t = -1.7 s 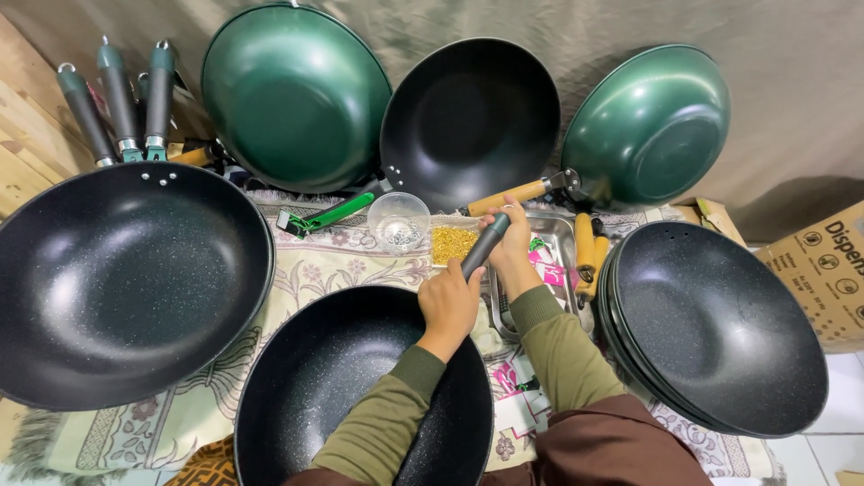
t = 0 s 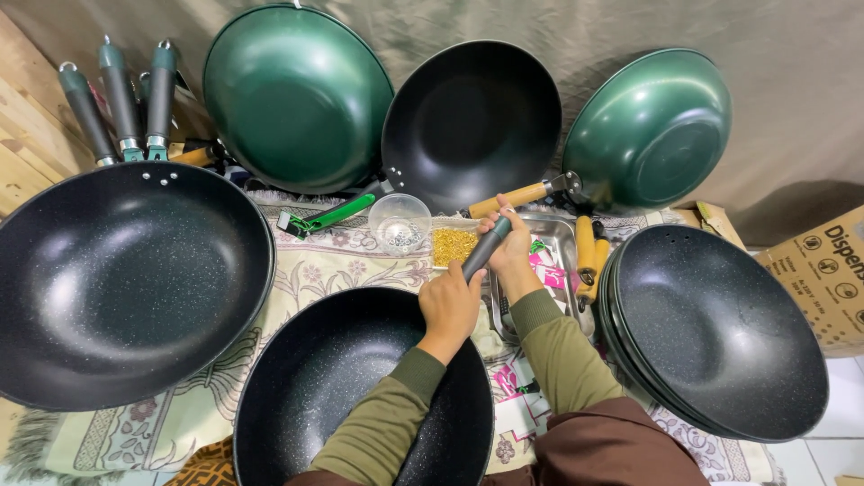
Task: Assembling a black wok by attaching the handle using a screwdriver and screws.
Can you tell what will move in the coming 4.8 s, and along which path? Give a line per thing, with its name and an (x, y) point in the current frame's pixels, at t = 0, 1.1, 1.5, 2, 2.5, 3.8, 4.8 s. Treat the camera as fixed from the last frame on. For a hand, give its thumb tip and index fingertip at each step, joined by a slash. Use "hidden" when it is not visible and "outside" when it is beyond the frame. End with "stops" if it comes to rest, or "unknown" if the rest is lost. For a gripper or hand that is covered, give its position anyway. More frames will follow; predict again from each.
right hand: (505, 206)/(501, 200) (518, 207)/(504, 202) (527, 207)/(500, 194) (509, 206)/(499, 193) (518, 211)/(498, 193) (512, 205)/(497, 196) (509, 201)/(501, 195)

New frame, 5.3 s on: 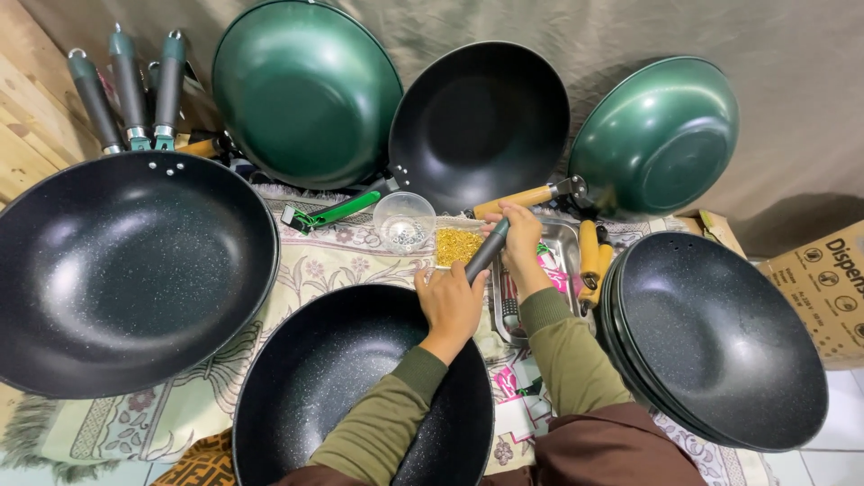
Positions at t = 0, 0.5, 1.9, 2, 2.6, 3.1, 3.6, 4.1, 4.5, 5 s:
left hand: (489, 272)/(464, 276) (486, 272)/(463, 275) (487, 271)/(464, 274) (487, 271)/(463, 274) (481, 278)/(462, 281) (481, 280)/(460, 289) (480, 283)/(460, 294) (477, 284)/(460, 292) (472, 284)/(460, 294) (486, 284)/(461, 281)
right hand: (509, 207)/(507, 202) (506, 208)/(506, 206) (528, 206)/(506, 208) (529, 206)/(506, 208) (525, 200)/(508, 210) (516, 204)/(505, 214) (518, 206)/(512, 206) (512, 205)/(512, 210) (510, 206)/(515, 215) (505, 209)/(511, 222)

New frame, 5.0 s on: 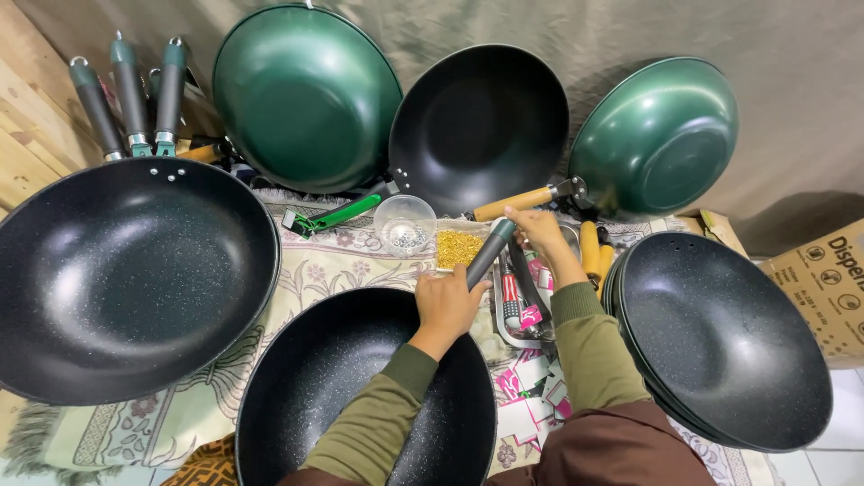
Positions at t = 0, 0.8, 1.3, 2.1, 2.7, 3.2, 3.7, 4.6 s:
left hand: (487, 283)/(462, 281) (481, 287)/(459, 289) (482, 288)/(464, 295) (470, 258)/(455, 269) (445, 249)/(445, 256) (463, 256)/(457, 253) (462, 256)/(465, 247) (467, 230)/(468, 240)
right hand: (505, 208)/(511, 221) (513, 214)/(518, 226) (512, 215)/(518, 223) (487, 222)/(486, 220) (464, 247)/(463, 257) (473, 254)/(471, 255) (478, 240)/(481, 238) (469, 248)/(467, 240)

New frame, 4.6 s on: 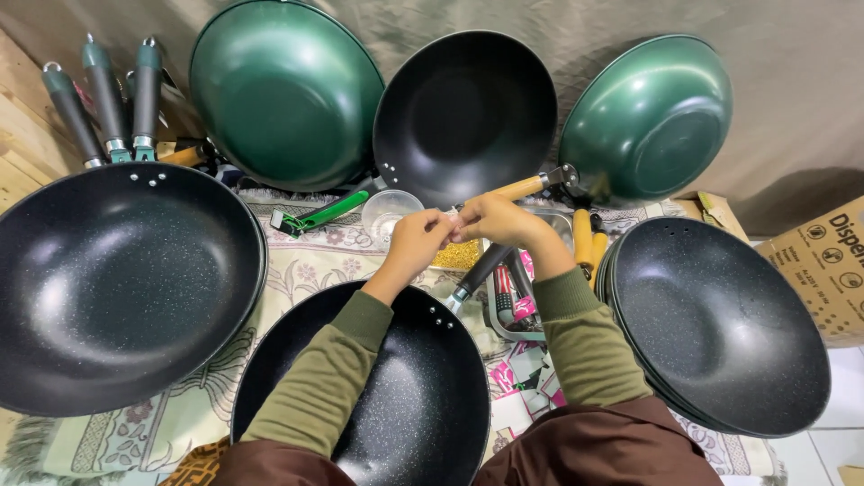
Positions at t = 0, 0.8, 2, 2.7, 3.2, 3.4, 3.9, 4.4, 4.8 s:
left hand: (452, 222)/(454, 232) (440, 272)/(442, 275) (485, 292)/(485, 290) (507, 280)/(501, 283) (521, 312)/(520, 311) (523, 310)/(518, 303) (526, 314)/(523, 286) (533, 317)/(527, 288) (538, 328)/(527, 292)
right hand: (455, 241)/(454, 232) (483, 274)/(483, 263) (512, 286)/(507, 270) (516, 287)/(506, 274) (522, 274)/(524, 274) (525, 277)/(529, 275) (538, 271)/(539, 276) (540, 269)/(539, 273) (542, 260)/(541, 263)

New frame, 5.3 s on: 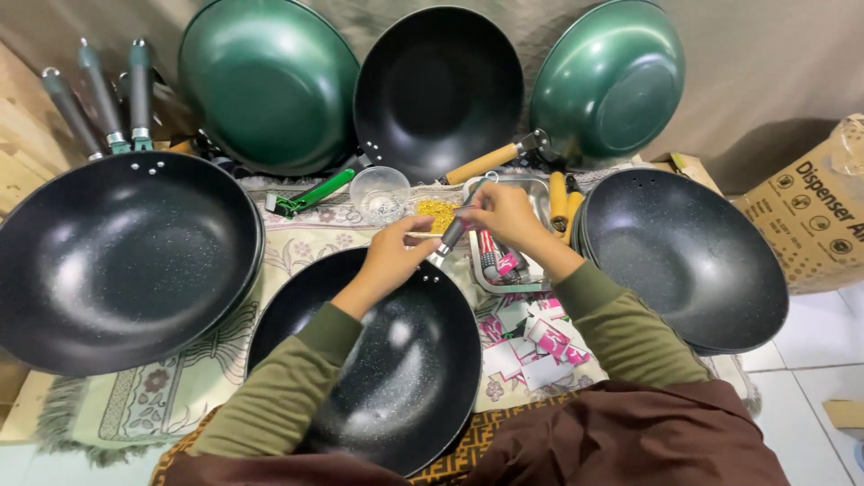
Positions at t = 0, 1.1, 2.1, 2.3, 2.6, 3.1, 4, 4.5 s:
pink and white paper tag: hidden (406, 227) (419, 242) (419, 242) (419, 243) (418, 242) (413, 240) (412, 236)
left hand: (443, 247)/(435, 222) (384, 232)/(383, 216) (410, 246)/(407, 227) (410, 245)/(408, 226) (409, 245)/(408, 227) (408, 242)/(409, 225) (396, 245)/(407, 227) (407, 238)/(409, 222)
right hand: (463, 219)/(475, 213) (436, 216)/(429, 209) (416, 234)/(414, 227) (416, 234)/(414, 228) (414, 234)/(412, 229) (414, 231)/(412, 226) (411, 238)/(409, 233) (406, 234)/(408, 227)

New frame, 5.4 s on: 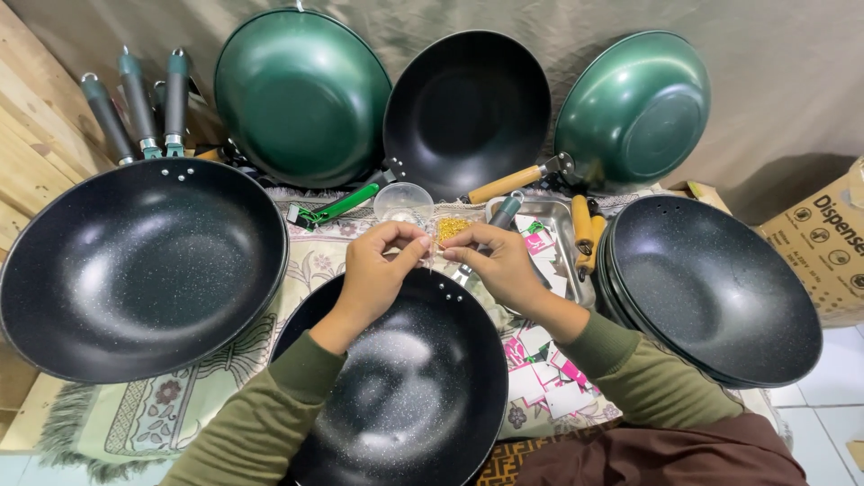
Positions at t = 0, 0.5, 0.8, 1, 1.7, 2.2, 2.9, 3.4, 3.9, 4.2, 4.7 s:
black speckled wok with grey-green handle: (389, 379) (389, 379) (389, 379) (389, 379) (389, 379) (389, 379) (389, 379) (387, 353) stops
left hand: (426, 239)/(425, 239) (407, 236)/(402, 238) (403, 232)/(403, 231) (409, 230)/(407, 230) (419, 235)/(419, 236) (440, 245)/(440, 246) (513, 198)/(511, 193) (516, 221)/(523, 189) (513, 220)/(517, 190) (519, 204)/(516, 195) (520, 196)/(512, 192)
right hand: (441, 254)/(441, 245) (447, 253)/(442, 242) (450, 252)/(447, 238) (459, 241)/(452, 231) (456, 244)/(447, 236) (451, 255)/(446, 249) (549, 198)/(551, 196) (522, 206)/(522, 206) (518, 198)/(513, 194) stops

